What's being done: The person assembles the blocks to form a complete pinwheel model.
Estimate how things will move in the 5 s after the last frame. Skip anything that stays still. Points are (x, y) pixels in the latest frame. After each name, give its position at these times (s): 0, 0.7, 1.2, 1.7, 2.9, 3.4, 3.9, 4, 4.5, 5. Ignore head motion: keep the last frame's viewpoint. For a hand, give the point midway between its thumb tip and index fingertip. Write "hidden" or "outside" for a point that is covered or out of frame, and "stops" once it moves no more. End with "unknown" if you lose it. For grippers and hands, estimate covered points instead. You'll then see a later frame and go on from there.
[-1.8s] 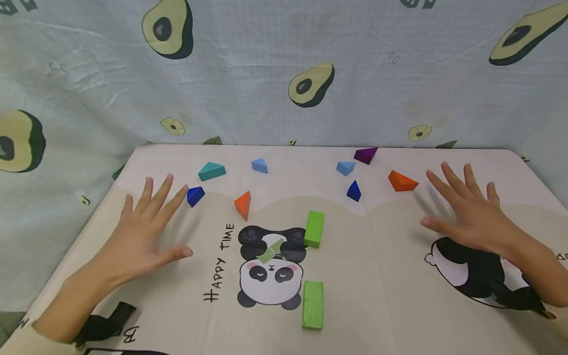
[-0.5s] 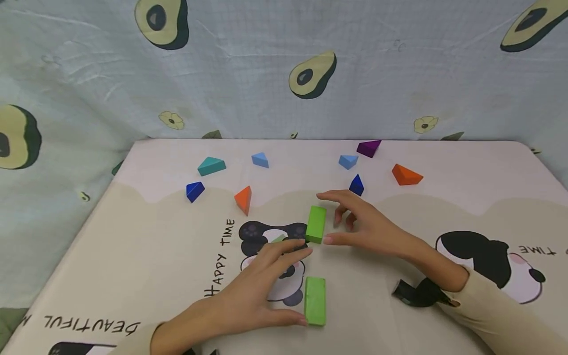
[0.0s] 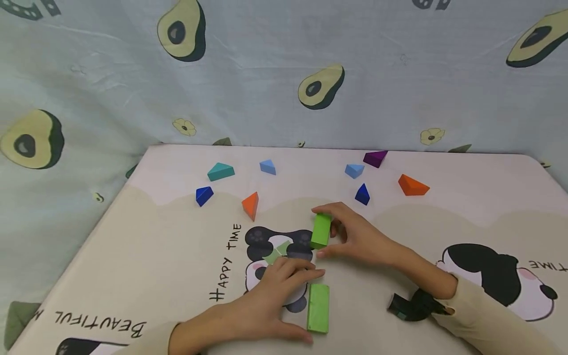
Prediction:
green rectangular block: (320, 231) (319, 226) (315, 214) stops
green rectangular block: (319, 308) (319, 308) (318, 309) (318, 309) (316, 251) (315, 249) stops
left hand: (316, 304) (320, 308) (322, 315) (323, 312) (317, 257) (316, 258) (317, 262) stops
right hand: (311, 232) (311, 227) (308, 215) stops

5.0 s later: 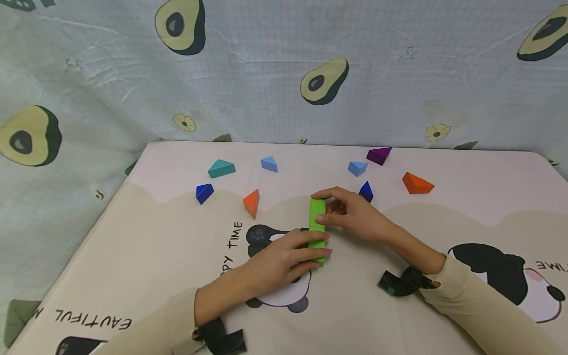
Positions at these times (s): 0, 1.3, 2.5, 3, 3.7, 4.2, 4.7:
left hand: (321, 262) (321, 262) (319, 254) (317, 234) stops
right hand: (311, 210) (311, 210) (312, 208) (343, 181) (364, 182) (361, 189) (363, 190)

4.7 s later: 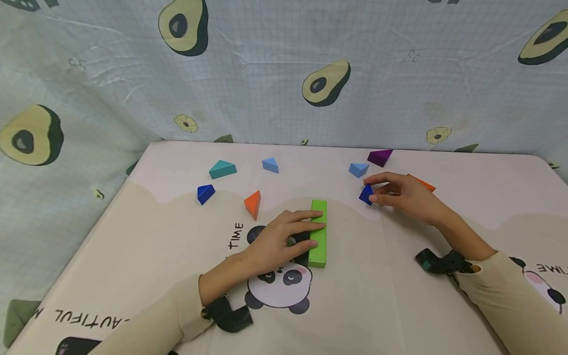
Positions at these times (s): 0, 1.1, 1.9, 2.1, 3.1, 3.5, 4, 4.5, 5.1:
dark blue triangular block: (367, 194) (339, 188) (317, 193) stops
right hand: (364, 191) (335, 185) (314, 192) stops

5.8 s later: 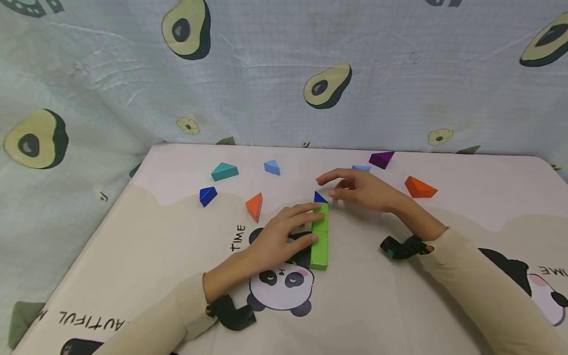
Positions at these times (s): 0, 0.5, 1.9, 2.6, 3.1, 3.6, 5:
orange triangular block: (420, 187) hidden (417, 187) (417, 187) (415, 187) (415, 187) (354, 193)
left hand: (318, 227) (319, 213) stops
right hand: (321, 189) (357, 164) (415, 183) (414, 185) (410, 184) (408, 184) (349, 190)

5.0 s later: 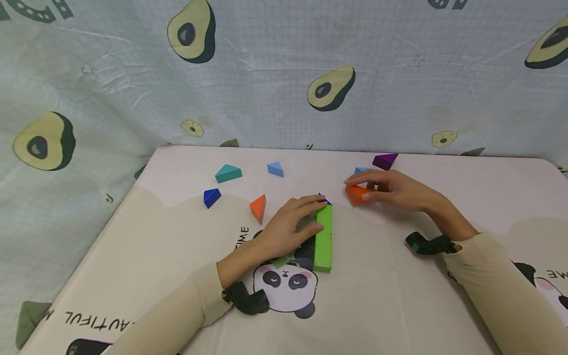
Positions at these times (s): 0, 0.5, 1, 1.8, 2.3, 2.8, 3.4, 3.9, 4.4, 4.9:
orange triangular block: (358, 195) (343, 197) (335, 201) stops
right hand: (353, 192) (338, 194) (327, 198) stops

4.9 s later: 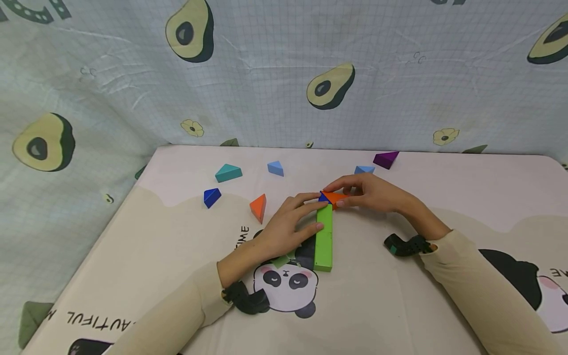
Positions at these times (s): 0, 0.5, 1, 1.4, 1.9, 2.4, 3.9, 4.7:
light blue triangular block: (364, 170) (364, 170) (364, 170) (364, 170) (364, 170) (362, 172) (358, 172) (341, 178)
right hand: (328, 199) (328, 199) (334, 191) (354, 164) (361, 168) (361, 171) (356, 169) (341, 175)

